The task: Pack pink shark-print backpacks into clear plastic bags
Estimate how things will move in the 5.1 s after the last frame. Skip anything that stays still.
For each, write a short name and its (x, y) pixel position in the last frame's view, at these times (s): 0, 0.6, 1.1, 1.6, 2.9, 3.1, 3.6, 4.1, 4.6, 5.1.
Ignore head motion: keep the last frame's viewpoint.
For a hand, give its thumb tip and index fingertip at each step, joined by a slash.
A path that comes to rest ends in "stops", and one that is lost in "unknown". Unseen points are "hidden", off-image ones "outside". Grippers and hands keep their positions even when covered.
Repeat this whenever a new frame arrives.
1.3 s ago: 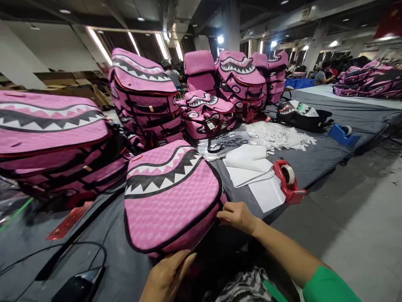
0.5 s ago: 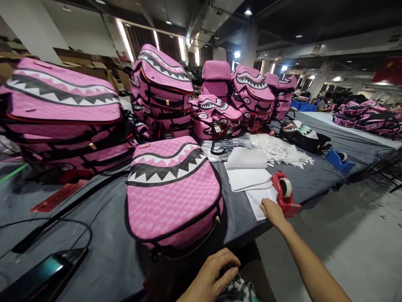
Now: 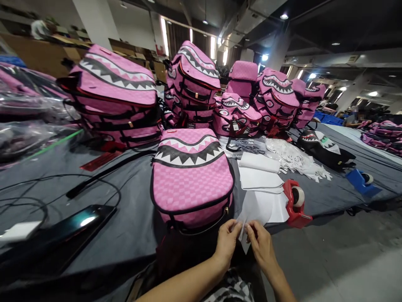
pink shark-print backpack: (192, 179) (192, 179) (192, 179) (192, 179) (195, 179) (194, 182) (186, 164) (185, 163) (186, 169) (186, 172)
white tissue paper sheet: (258, 214) (202, 241) (202, 236) (218, 225) (212, 237) (205, 244) (193, 202) (191, 188) (195, 206) (189, 222)
left hand: (246, 220)/(246, 227) (178, 226)/(176, 237) (201, 233)/(202, 233) (197, 236)/(204, 231) (190, 241)/(201, 235) (188, 244)/(199, 236) (169, 204)/(169, 198) (181, 194)/(170, 194) (179, 207)/(177, 212) (178, 227)/(176, 229)
right hand: (250, 225)/(248, 231) (217, 226)/(215, 221) (213, 222)/(206, 221) (232, 204)/(234, 208) (228, 226)/(227, 223) (224, 232)/(225, 223) (214, 197)/(220, 185) (220, 174)/(220, 182) (222, 185)/(220, 195) (216, 205)/(211, 213)

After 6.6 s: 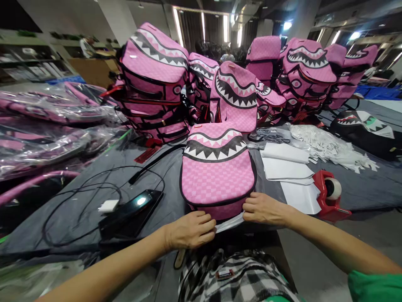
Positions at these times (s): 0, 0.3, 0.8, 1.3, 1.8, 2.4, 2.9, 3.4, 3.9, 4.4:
white tissue paper sheet: (229, 223) (228, 226) (239, 220) (237, 217) (220, 224) (236, 223) (255, 209) (253, 210) stops
left hand: (213, 231)/(212, 234) (206, 240)/(215, 238) (240, 223)/(234, 236) (238, 224)/(231, 229) (196, 221)/(211, 221) (257, 210)/(250, 232) (257, 223)/(256, 218) (253, 227)/(254, 217) (263, 246)/(257, 221) (256, 226)/(260, 221)
right hand: (243, 216)/(248, 217) (254, 223)/(250, 224) (251, 205)/(249, 210) (255, 203)/(254, 205) (239, 217)/(241, 221) (253, 218)/(244, 215) (354, 205)/(346, 211) (348, 212)/(352, 218) (267, 227)/(264, 231) (257, 226)/(253, 228)

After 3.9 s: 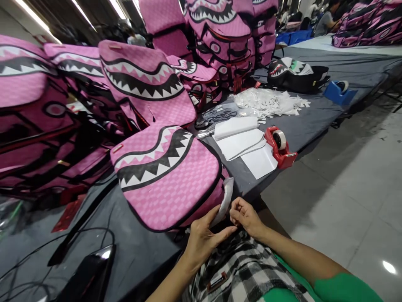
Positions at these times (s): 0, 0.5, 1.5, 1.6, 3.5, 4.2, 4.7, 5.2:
pink shark-print backpack: (170, 178) (171, 177) (171, 180) (169, 178) (124, 224) (108, 227) stops
white tissue paper sheet: (225, 201) (227, 197) (227, 196) (227, 196) (114, 301) (139, 284) stops
white tissue paper sheet: (259, 161) (259, 161) (259, 161) (259, 161) (259, 161) (258, 161) (256, 191) (228, 231)
left hand: (234, 229)/(225, 207) (223, 214)/(227, 206) (224, 213)/(228, 205) (223, 215)/(227, 204) (165, 254)/(176, 260) unknown
right hand: (231, 210)/(235, 212) (225, 213)/(226, 214) (239, 198)/(234, 190) (232, 197)/(227, 187) outside/(130, 293) (256, 163)/(260, 167) (242, 186)/(247, 185) (223, 200)/(227, 193)

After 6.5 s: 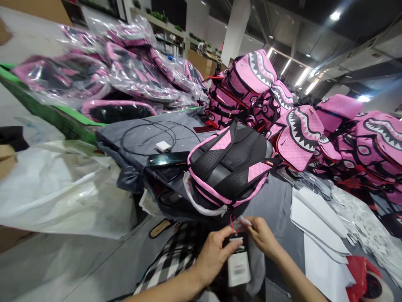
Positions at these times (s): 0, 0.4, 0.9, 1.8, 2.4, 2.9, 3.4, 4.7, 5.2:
white tissue paper sheet: (252, 260) (236, 228) (234, 226) (225, 223) (229, 226) (227, 235) (228, 241) (251, 241) (250, 244)
left hand: (242, 236)/(238, 243) (227, 228)/(226, 224) (230, 214)/(227, 211) (231, 214)/(229, 213) (231, 213)/(228, 212) (230, 215)/(226, 212) (236, 224)/(232, 216) (236, 218)/(228, 222) unknown
right hand: (241, 218)/(245, 231) (233, 214)/(238, 215) (239, 207)/(240, 215) (234, 222)/(228, 216) (233, 213)/(232, 210) (235, 211)/(231, 215) (232, 219)/(229, 215) outside outside

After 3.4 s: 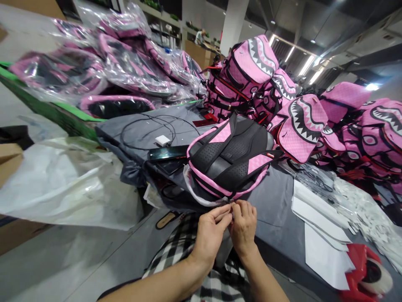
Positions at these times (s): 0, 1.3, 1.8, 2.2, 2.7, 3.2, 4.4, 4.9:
pink shark-print backpack: (229, 158) (229, 158) (229, 158) (229, 158) (229, 158) (229, 158) (229, 158) (244, 185)
white tissue paper sheet: (227, 231) (239, 232) (238, 233) (236, 234) (237, 228) (236, 228) hidden hidden
right hand: (232, 210)/(229, 207) outside outside (313, 257)/(308, 274) (241, 206)/(244, 212) (242, 209)/(239, 210) unknown

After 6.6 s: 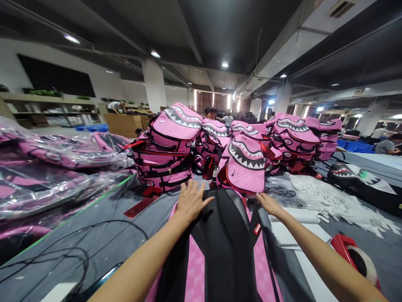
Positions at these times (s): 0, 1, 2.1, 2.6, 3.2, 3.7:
pink shark-print backpack: (223, 252) (221, 251) (218, 260) (220, 255) (225, 274) (224, 271)
left hand: (213, 196)/(206, 188) (255, 214)/(260, 199) unknown
right hand: (254, 192)/(255, 199) (261, 216)/(265, 215) (219, 196)/(222, 188) (229, 208)/(230, 200) (224, 210)/(229, 208) (232, 202)/(230, 197)

